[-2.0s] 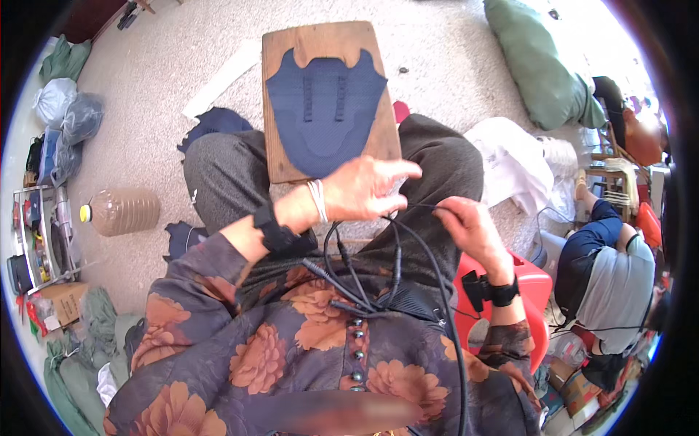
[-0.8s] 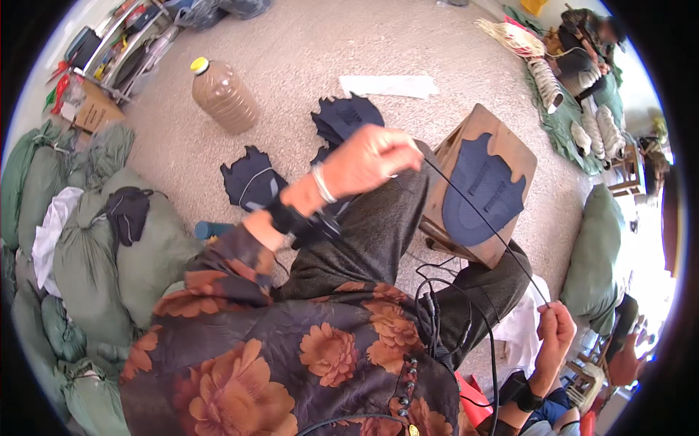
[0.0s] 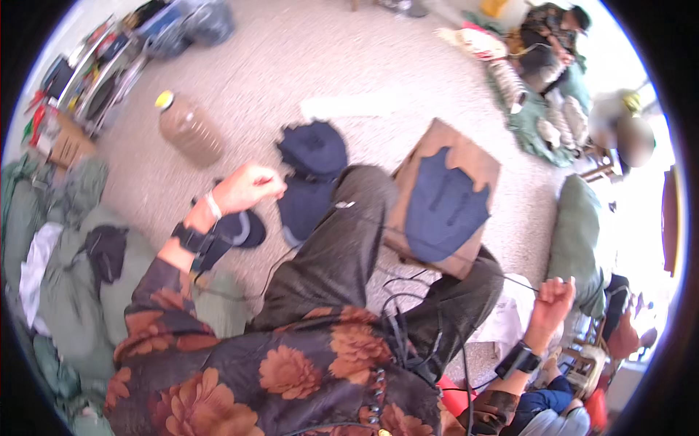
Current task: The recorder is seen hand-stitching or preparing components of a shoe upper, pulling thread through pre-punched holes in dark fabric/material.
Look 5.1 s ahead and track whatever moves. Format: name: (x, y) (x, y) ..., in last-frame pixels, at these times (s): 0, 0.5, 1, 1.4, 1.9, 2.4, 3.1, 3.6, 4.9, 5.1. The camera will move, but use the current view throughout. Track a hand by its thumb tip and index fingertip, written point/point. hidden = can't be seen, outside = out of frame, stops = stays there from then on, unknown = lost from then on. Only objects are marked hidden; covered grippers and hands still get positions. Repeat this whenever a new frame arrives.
black cord lace: (410, 237) (437, 245) (446, 234) (437, 238) (438, 238) (436, 245) (476, 238) (472, 237) (458, 235) (459, 239)
metal lacing needle: hidden hidden hidden hidden hidden hidden (470, 228) (468, 228) (456, 227) (457, 228)
left hand: (279, 183)/(275, 194) (373, 198)/(376, 198) (439, 232)/(442, 220) (439, 235)/(443, 226) (433, 237)/(436, 239) (431, 220)/(431, 219) (467, 213)/(467, 218) (464, 213)/(462, 218) (457, 217)/(453, 220) (456, 219)/(451, 222)
right hand: (574, 278)/(566, 293) (498, 263)/(494, 258) (445, 243)/(439, 240) (434, 246)/(430, 242) (435, 243)/(433, 244) (457, 236)/(449, 240) (480, 245)/(477, 243) (471, 242)/(469, 243) (461, 242)/(457, 242) (461, 245)/(458, 246)

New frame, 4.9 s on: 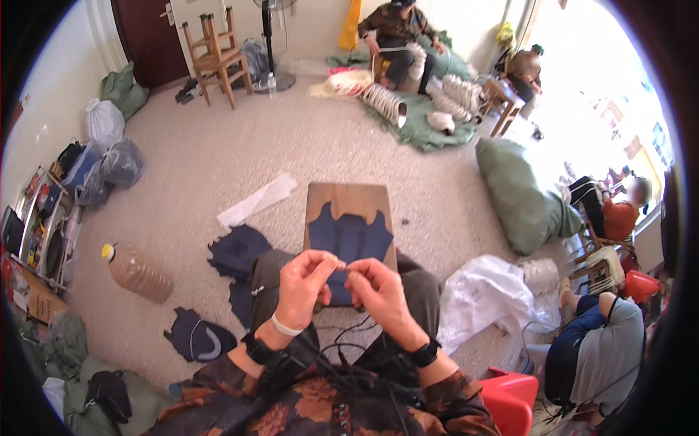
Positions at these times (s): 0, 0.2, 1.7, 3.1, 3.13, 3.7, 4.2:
black cord lace: (345, 270) (349, 272) (351, 257) (355, 288) (355, 288) (360, 274) (357, 266)
metal lacing needle: (337, 266) (340, 266) (345, 251) (363, 265) (363, 270) (382, 270) (368, 250)
left hand: (332, 259)/(334, 262) (333, 260)/(335, 263) (333, 251)/(338, 253) (344, 284)/(346, 278) (341, 285)/(344, 279) (332, 271)/(332, 267) (340, 265)/(339, 263)
right hand: (353, 274)/(350, 275) (354, 276)/(354, 278) (353, 260)/(352, 262) (367, 290)/(364, 284) (368, 293)/(365, 287) (394, 267)/(392, 261) (369, 269)/(369, 267)

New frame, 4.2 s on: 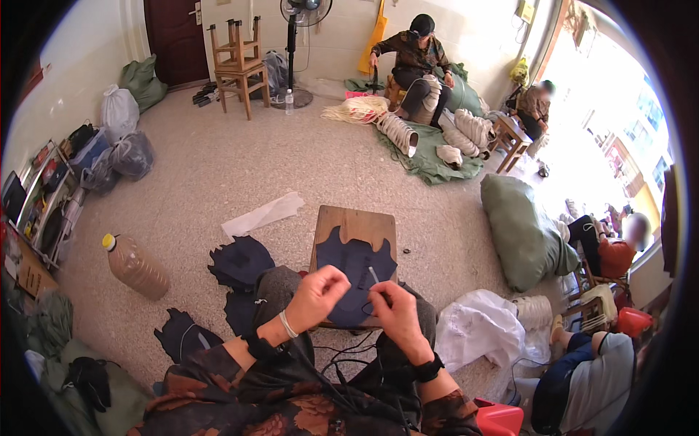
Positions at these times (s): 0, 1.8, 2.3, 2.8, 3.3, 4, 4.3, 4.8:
black cord lace: (362, 290) (367, 338) (377, 341) (390, 346) (362, 358) (365, 357) (374, 348) (360, 337)
bundle of black cords: hidden (356, 284) (372, 292) (358, 279) (456, 222) (443, 357) stops
metal lacing needle: (374, 276) (371, 292) (394, 303) (414, 310) (365, 335) (379, 325) (384, 321) (362, 292)
left hand: (346, 288)/(345, 286) (306, 299)/(309, 292) (360, 271)/(368, 265) (327, 255)/(331, 251) (444, 164)/(450, 148) (447, 313)/(454, 308) (405, 291)/(399, 292) (328, 308)/(333, 295)
right hand: (373, 294)/(373, 292) (369, 310)/(369, 312) (393, 316)/(390, 319) (412, 324)/(407, 327) (368, 352)/(367, 356) (374, 352)/(370, 351) (385, 338)/(381, 341) (364, 306)/(361, 310)

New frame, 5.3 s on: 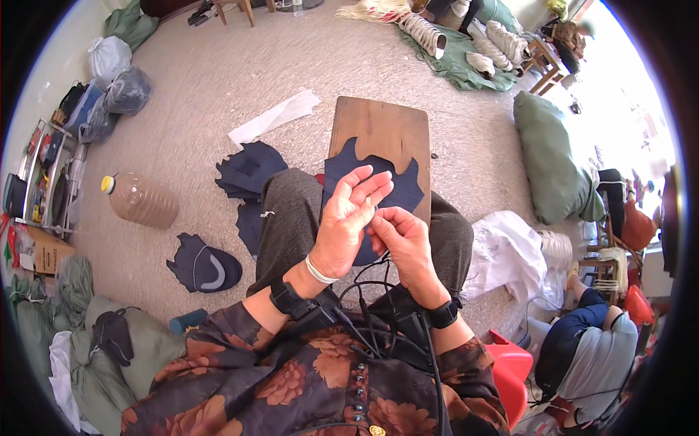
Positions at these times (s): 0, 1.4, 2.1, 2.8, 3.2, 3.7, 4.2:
left hand: (374, 202)/(370, 169) (376, 211)/(382, 211) stops
right hand: (377, 215)/(370, 219) (394, 222)/(388, 226) (390, 222)/(383, 225) stops

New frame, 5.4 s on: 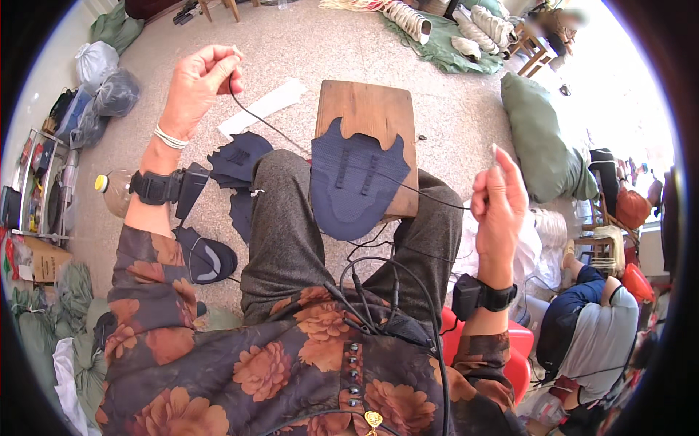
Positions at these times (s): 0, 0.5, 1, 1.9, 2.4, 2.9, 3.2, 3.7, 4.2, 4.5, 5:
black cord lace: (355, 169) (376, 232) (370, 245) (359, 244) (360, 241) (362, 185) (322, 232) (318, 225) (363, 184) stops
metal lacing needle: (494, 154) (383, 188) (370, 190) (362, 186) (360, 183) (340, 182) hidden hidden hidden hidden hidden
metal lacing needle: (236, 51) hidden hidden hidden hidden hidden hidden (339, 183) (350, 184) stops
left hand: (232, 60)/(240, 60) (331, 161)/(330, 158) (358, 189)/(355, 185) (353, 174)/(353, 173) (342, 176)/(339, 174) (333, 181)/(331, 181) (344, 184)/(341, 182) (333, 184)/(329, 183) (332, 185)/(327, 182) (338, 184)/(334, 183) (339, 187)/(336, 186)
right hand: (496, 169)/(493, 151) (392, 194)/(391, 193) (382, 193)/(383, 192) (376, 188)/(379, 187) (376, 189)/(378, 182) (362, 198)/(365, 173) (361, 198)/(364, 172) (358, 201)/(359, 176) (362, 198)/(361, 175) (364, 196)/(362, 175) (368, 191)/(366, 177)

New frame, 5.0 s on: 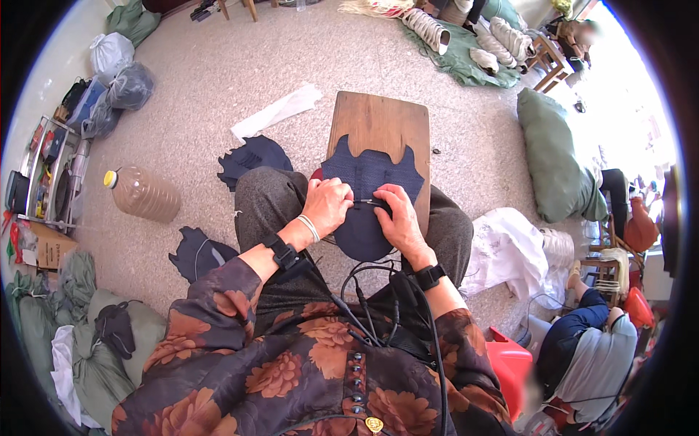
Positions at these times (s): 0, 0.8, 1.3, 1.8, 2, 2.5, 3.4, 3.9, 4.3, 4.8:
black cord lace: (377, 203) (382, 206) (388, 248) (384, 208) (392, 249) (379, 201) (394, 221) (404, 199) (397, 196) (382, 252)
left hand: (350, 203)/(348, 202) (374, 207)/(373, 200) (371, 203)/(375, 202) (371, 201)/(377, 199) (375, 200)/(374, 200) (344, 187)/(343, 186) (364, 198)/(364, 201) (366, 190)/(365, 193) (344, 177)/(342, 174) (370, 190)/(372, 183)
right hand: (380, 209)/(378, 195) (403, 202)/(398, 195) (401, 206)/(396, 198) (399, 206)/(394, 198) (399, 204)/(396, 196) (397, 205)/(395, 196) (384, 246)/(380, 238) (403, 207)/(393, 204) (409, 195)/(414, 186) (378, 191)/(379, 186)

